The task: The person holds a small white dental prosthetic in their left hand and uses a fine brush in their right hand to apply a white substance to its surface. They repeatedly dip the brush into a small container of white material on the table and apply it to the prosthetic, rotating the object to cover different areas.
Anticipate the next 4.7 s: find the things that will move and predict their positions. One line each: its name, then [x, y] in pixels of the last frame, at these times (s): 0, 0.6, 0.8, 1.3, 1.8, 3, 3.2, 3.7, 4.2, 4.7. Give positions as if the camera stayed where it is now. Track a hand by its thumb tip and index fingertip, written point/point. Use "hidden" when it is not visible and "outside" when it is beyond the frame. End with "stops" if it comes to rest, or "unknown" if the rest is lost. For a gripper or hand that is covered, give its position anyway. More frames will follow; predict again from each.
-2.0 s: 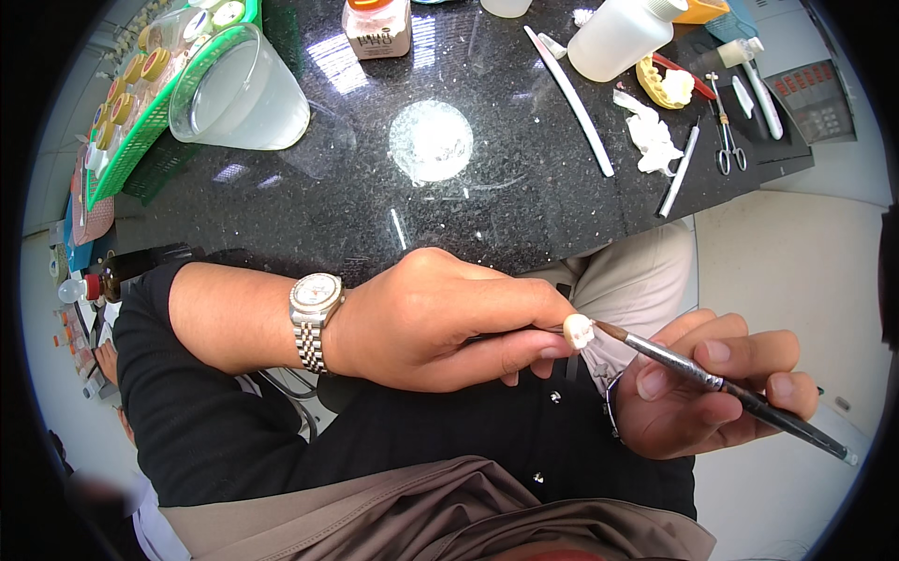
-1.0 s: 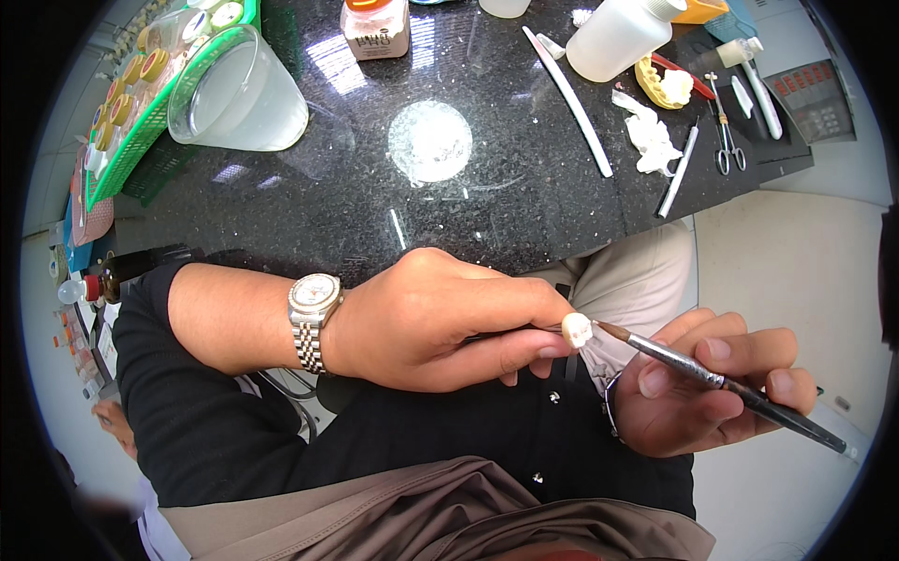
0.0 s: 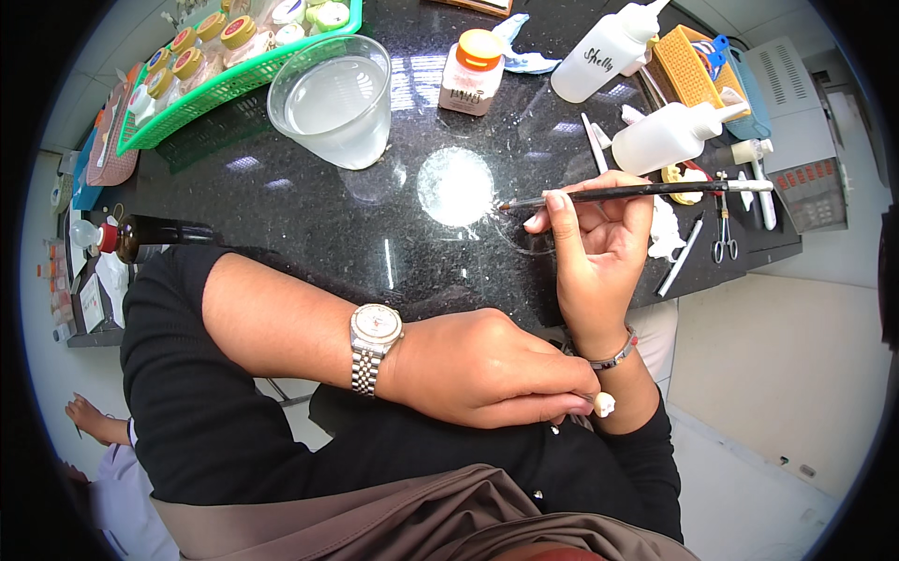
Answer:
fine brush with black handle: [635, 191] [628, 187] [626, 186] [714, 288] [723, 367] [726, 365] [734, 328] [616, 209] [621, 212] [695, 235]
small white dental prosthetic on a holder: [604, 404] [605, 403] [606, 402] [599, 367] [590, 352] [593, 353] [596, 350] [613, 370] [615, 370] [595, 380]
right hand: [553, 200]/[590, 181] [549, 200]/[581, 180] [558, 198]/[591, 178] [710, 287]/[737, 267] [728, 376]/[755, 342] [732, 374]/[758, 342] [742, 333]/[762, 307] [574, 214]/[604, 191] [570, 214]/[605, 192] [661, 218]/[694, 212]

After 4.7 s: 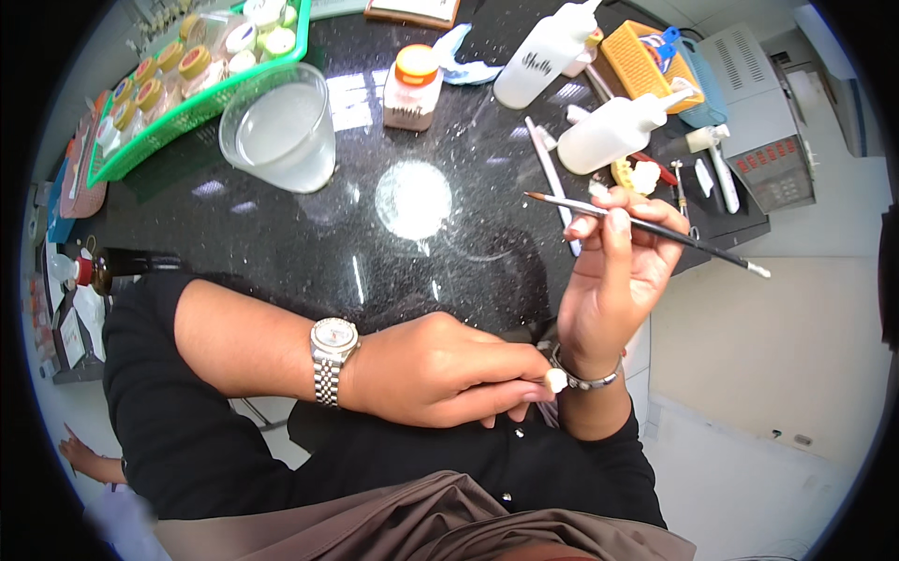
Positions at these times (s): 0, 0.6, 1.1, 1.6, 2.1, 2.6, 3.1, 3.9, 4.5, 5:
fine brush with black handle: [646, 227] outside [721, 293] [682, 304] [694, 281] [696, 287] [686, 276] [571, 192] [570, 194] [677, 315]
small white dental prosthetic on a holder: [556, 380] [552, 371] [490, 350] [476, 358] [478, 356] [479, 355] [520, 373] [567, 393] [568, 395] [548, 372]
left hand: [524, 394]/[543, 393] [525, 394]/[540, 395] [498, 371]/[513, 379] [491, 371]/[507, 382] unknown
right hand: [610, 214]/[644, 205] [385, 25]/[394, 5] [717, 281]/[718, 273] [658, 281]/[667, 274] [678, 264]/[681, 266] [679, 268]/[685, 267] [665, 263]/[681, 252] [509, 208]/[541, 179] [515, 207]/[547, 179] [679, 319]/[721, 267]

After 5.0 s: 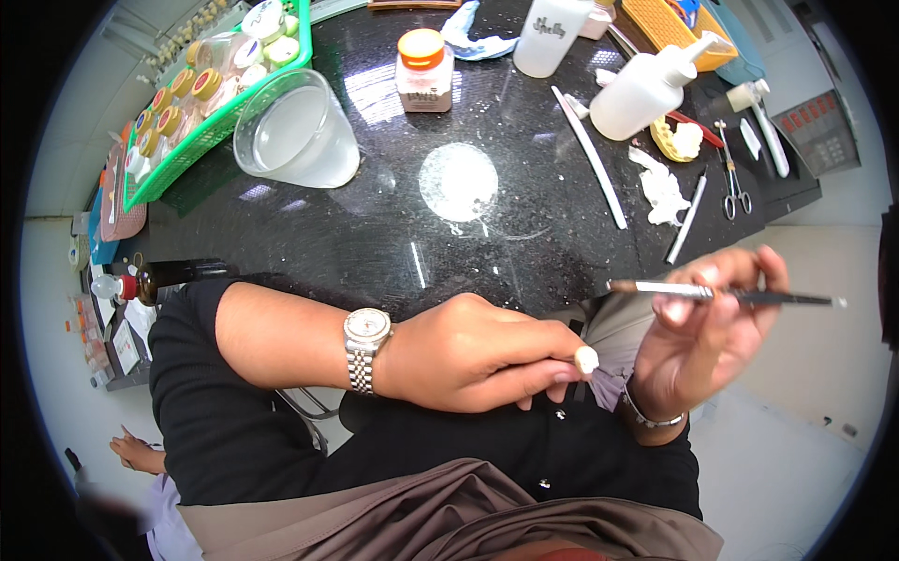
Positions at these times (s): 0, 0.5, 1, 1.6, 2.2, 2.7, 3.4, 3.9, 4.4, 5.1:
fine brush with black handle: [723, 293] [728, 374] [724, 374] [722, 377] stops
right hand: [725, 299]/[770, 236] [725, 401]/[813, 296] [720, 405]/[815, 295] [715, 408]/[814, 304] [712, 409]/[814, 298] [711, 409]/[814, 306] stops

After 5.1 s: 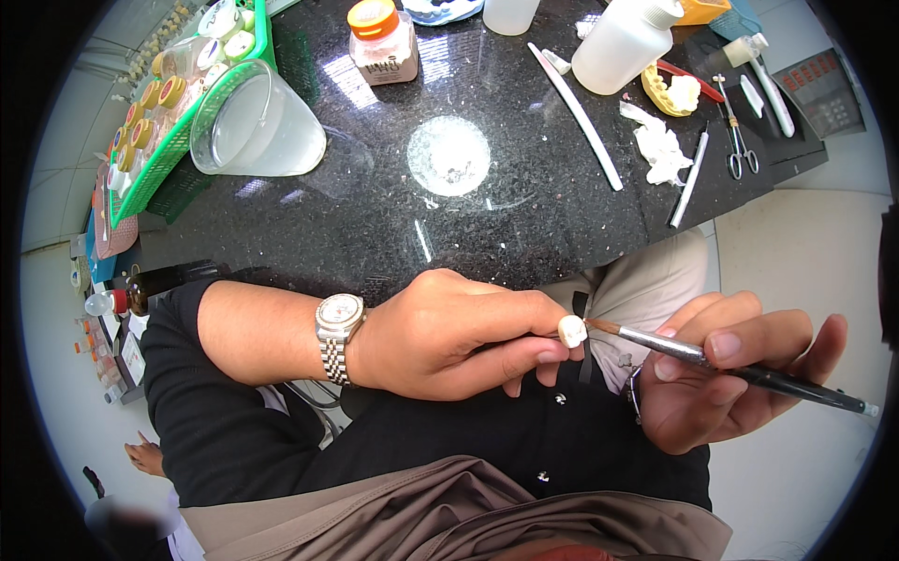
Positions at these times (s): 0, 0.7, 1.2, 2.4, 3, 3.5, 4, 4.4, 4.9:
fine brush with black handle: [732, 367] [732, 372] hidden [768, 265] [758, 250] [739, 240] [736, 238] [737, 235] [749, 249]
small white dental prosthetic on a holder: [572, 331] [571, 330] [570, 330] [540, 330] [551, 300] [550, 299] [544, 293] [519, 299] [509, 308]

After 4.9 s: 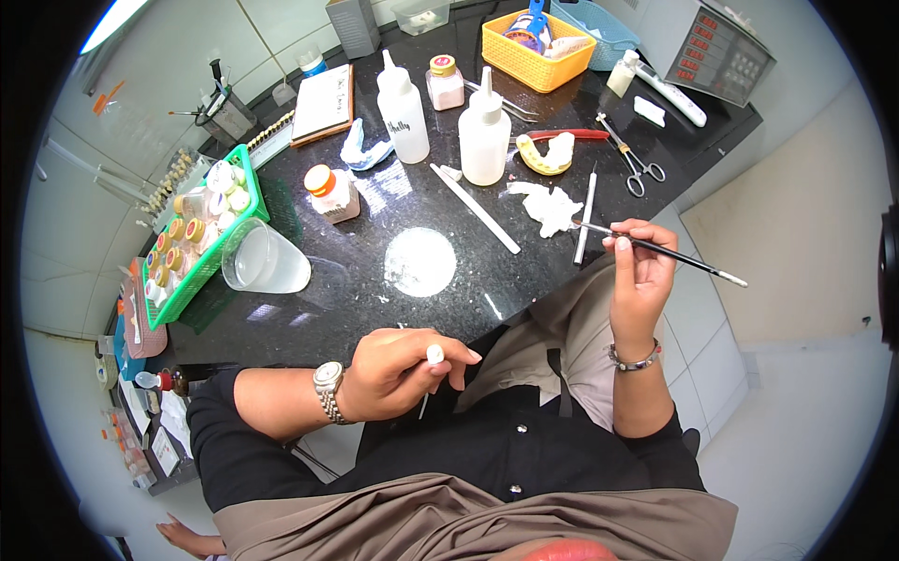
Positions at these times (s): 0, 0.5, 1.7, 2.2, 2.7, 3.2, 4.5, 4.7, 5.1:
fine brush with black handle: [659, 250] [673, 222] [693, 230] [367, 184] [299, 134] [674, 200] [653, 195] [654, 198] [667, 204]
small white dental prosthetic on a holder: [435, 353] [445, 361] [478, 354] [499, 365] [499, 377] [444, 367] [424, 371] stops
left hand: [450, 362]/[469, 357] [451, 368]/[479, 368] [465, 376]/[484, 364] [475, 395]/[499, 377] [474, 399]/[499, 382] [452, 369]/[477, 368] [440, 366]/[465, 367] stops
right hand: [621, 241]/[635, 231] [642, 215]/[655, 210] [690, 229]/[688, 217] [359, 209]/[348, 177] [283, 165]/[281, 145] [660, 197]/[661, 183] [622, 198]/[635, 188] [614, 202]/[628, 191] [637, 198]/[651, 195]

